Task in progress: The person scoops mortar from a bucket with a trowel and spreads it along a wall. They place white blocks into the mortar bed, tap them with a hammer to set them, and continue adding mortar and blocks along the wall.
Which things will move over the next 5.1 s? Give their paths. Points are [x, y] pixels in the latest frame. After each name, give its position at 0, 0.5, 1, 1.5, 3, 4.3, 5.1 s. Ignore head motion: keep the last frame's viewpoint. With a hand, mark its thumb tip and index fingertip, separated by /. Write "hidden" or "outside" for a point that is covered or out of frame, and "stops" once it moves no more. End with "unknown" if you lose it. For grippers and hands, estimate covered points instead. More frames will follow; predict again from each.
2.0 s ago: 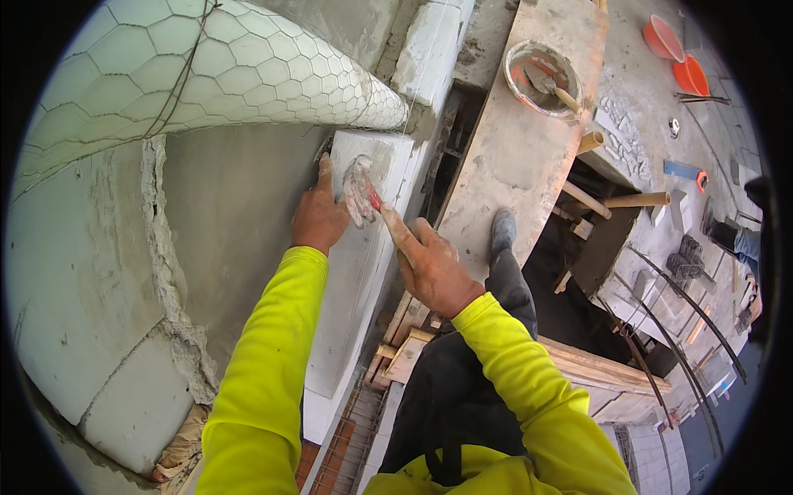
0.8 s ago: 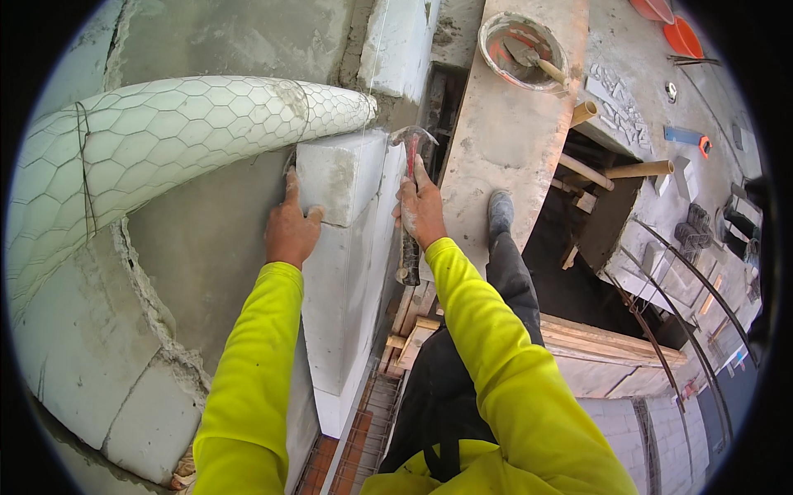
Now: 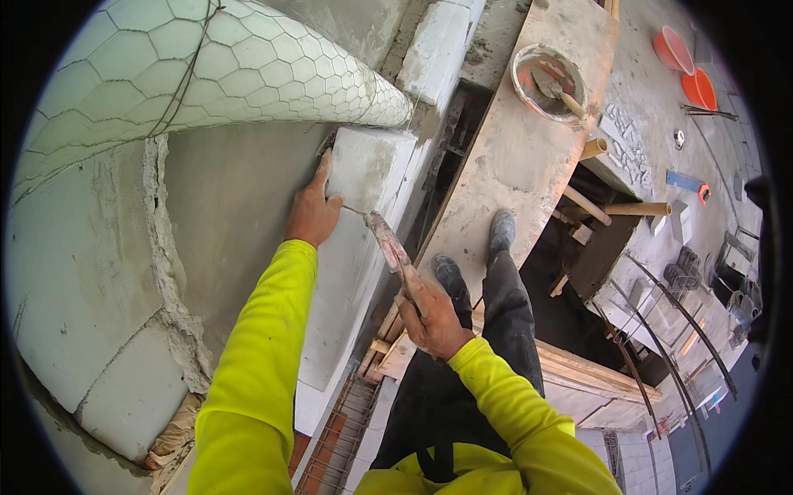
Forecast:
red-handled claw hammer: [396, 257] [377, 234] [373, 208] [487, 269] [587, 67] stops
orange mortar bucket: [549, 84] [549, 84] [549, 84] [549, 84] [550, 76] [559, 15] [508, 191]
wooden-handled trowel: [556, 90] [556, 90] [556, 90] [556, 90] [556, 90] [563, 117] [457, 82]
left hand: [338, 197]/[323, 152] [339, 200]/[328, 176] [335, 195]/[327, 170] [335, 201]/[323, 173] [527, 106]/[516, 111] [532, 107]/[501, 78] [501, 248]/[491, 245]
right hand: [400, 304]/[405, 261] [385, 281]/[381, 238] [388, 251]/[388, 206] [485, 295]/[494, 260] [597, 86]/[600, 79] [597, 138]/[572, 122] [488, 115]/[474, 93]

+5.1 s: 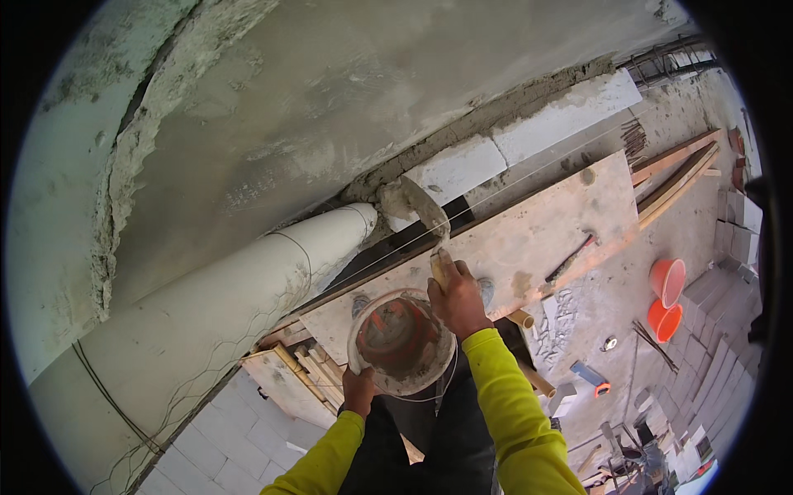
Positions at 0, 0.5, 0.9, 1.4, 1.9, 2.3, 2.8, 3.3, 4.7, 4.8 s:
orange mortar bucket: [401, 343] [384, 341] [389, 340] [394, 340] [396, 340] [402, 335] [411, 321] [417, 319] [553, 325] [566, 322]
wooden-handled trowel: [434, 226] [476, 201] [466, 204] [434, 216] [439, 232] [496, 181] [503, 174] [501, 227] [529, 294] [530, 290]
left hand: [372, 367]/[368, 356] [353, 371]/[350, 360] [359, 370]/[353, 358] [363, 371]/[359, 360] [366, 370]/[362, 359] [369, 367]/[364, 356] [369, 364]/[365, 353] [373, 358]/[368, 347] [457, 335]/[451, 286] [471, 330]/[467, 284]
right hand: [430, 281]/[437, 251] [487, 242]/[492, 220] [476, 238]/[477, 228] [446, 249]/[447, 236] [450, 279]/[450, 253] [506, 221]/[507, 203] [505, 216]/[520, 201] [509, 268]/[516, 250] [512, 361]/[530, 325] [512, 356]/[529, 320]

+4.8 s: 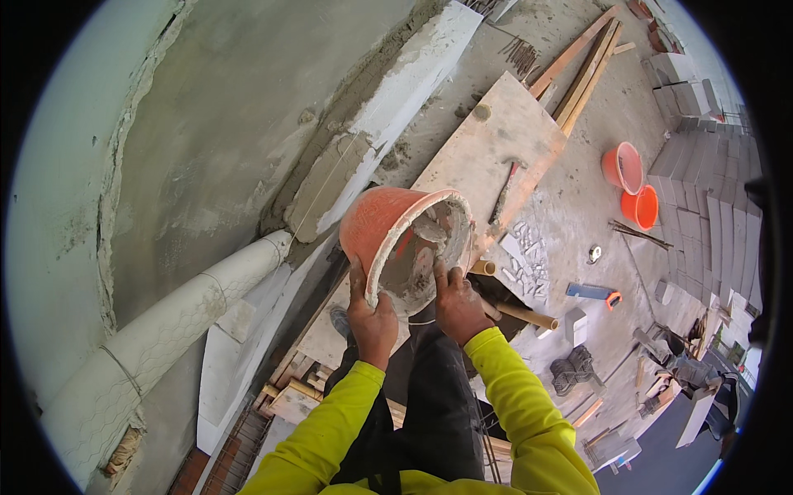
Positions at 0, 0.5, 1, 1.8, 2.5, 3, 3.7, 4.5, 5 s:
orange mortar bucket: [404, 247] [406, 253] [398, 254] [377, 313] [376, 309] [386, 274] [423, 323] outside outside
wooden-handled trowel: [434, 238] [416, 286] [413, 253] [380, 159] [447, 141] [448, 186] [421, 336] outside outside
left hand: [380, 292]/[357, 256] [376, 302]/[357, 264] [368, 290]/[365, 280] [359, 344]/[355, 338] [360, 345]/[355, 338] [363, 311]/[358, 304] [335, 370]/[323, 314] outside/[195, 458] outside/[148, 481]
right hand: [445, 302]/[443, 263] [442, 315]/[427, 296] [453, 302]/[432, 275] [404, 200]/[397, 173] [459, 176]/[458, 153] [460, 224]/[464, 219] [448, 408]/[443, 376] outside outside

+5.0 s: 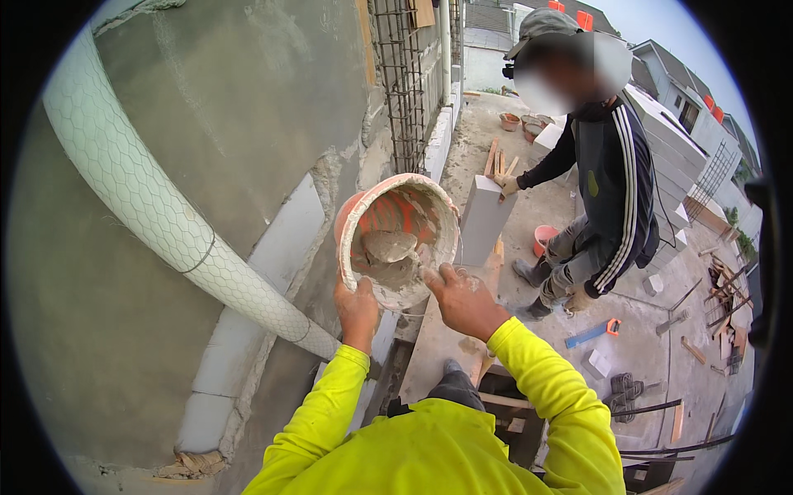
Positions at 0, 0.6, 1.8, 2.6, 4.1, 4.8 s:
orange mortar bucket: [398, 240] [390, 238] [413, 260] [417, 395] [422, 337] [426, 293]
wooden-handled trowel: [400, 251] [402, 249] [420, 288] [413, 263] [435, 320] [429, 304]
left hand: [365, 281]/[357, 261] [362, 278]/[349, 255] [377, 291]/[373, 263] [407, 413]/[400, 414] [411, 357]/[398, 352] [388, 323]/[384, 310]
right hand: [443, 294]/[427, 267] [437, 296]/[426, 268] [439, 292]/[426, 296] [424, 282]/[422, 274] [471, 324]/[453, 314] [446, 333]/[434, 319]

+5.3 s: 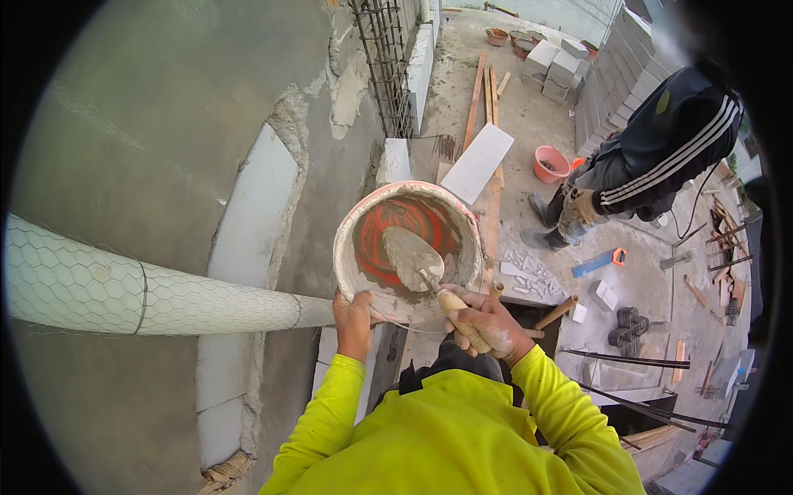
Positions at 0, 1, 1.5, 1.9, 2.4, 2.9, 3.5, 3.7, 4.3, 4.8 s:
orange mortar bucket: [408, 254] [409, 208] [410, 192] [403, 186] [399, 185] [405, 201] [467, 187] [517, 172] [551, 136] [526, 79]
wooden-handled trowel: [424, 272] [418, 232] [426, 219] [428, 183] [421, 219] [426, 241] [485, 179] [546, 186] [558, 255] [478, 214]
left hand: [368, 295]/[366, 277] [361, 255]/[356, 232] [372, 242]/[358, 211] [373, 237]/[349, 201] [364, 242]/[355, 195] [353, 256]/[348, 213] [438, 192]/[436, 183] [489, 178]/[486, 171] [533, 148]/[527, 148] [527, 101]/[507, 100]
right hand: [456, 313]/[441, 291] [471, 278]/[447, 251] [472, 267]/[452, 237] [458, 247]/[447, 208] [437, 264]/[439, 252] [458, 266]/[434, 245] [525, 221]/[500, 208] [578, 232]/[556, 220] [591, 291]/[578, 288] [505, 234]/[498, 233]

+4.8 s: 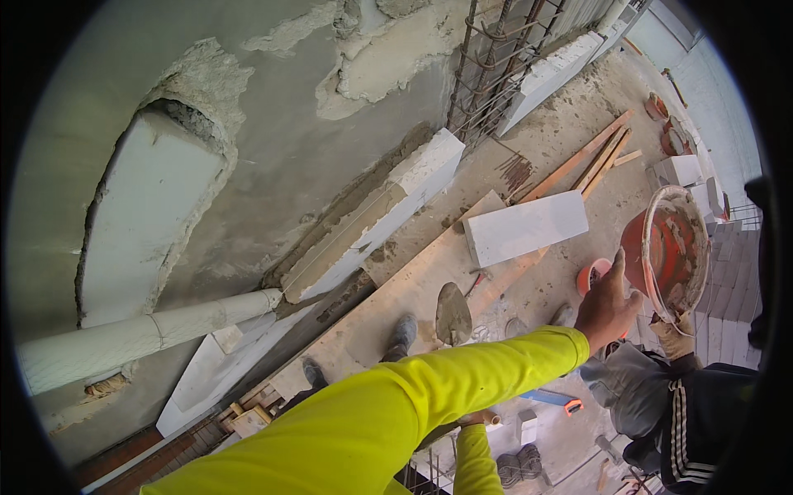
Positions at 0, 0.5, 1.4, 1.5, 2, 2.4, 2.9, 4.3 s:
orange mortar bucket: [665, 254] [646, 196] [589, 101] [589, 101] hidden hidden hidden hidden
wooden-handled trowel: [454, 324] [412, 200] [431, 210] [419, 194] [383, 221] [334, 277] [350, 256] [429, 185]
left hand: [635, 293]/[617, 251] [357, 371]/[359, 352] [348, 397]/[347, 383] [347, 399]/[346, 384] [335, 402]/[336, 389] [311, 411]/[311, 398] [303, 422]/[303, 408] [329, 405]/[328, 392]
right hand: [453, 378]/[453, 363] [413, 234]/[421, 216] [444, 238]/[450, 229] [443, 220]/[443, 206] [390, 240]/[398, 237] [347, 292]/[353, 282] [350, 287]/[354, 277] [437, 207]/[442, 197]

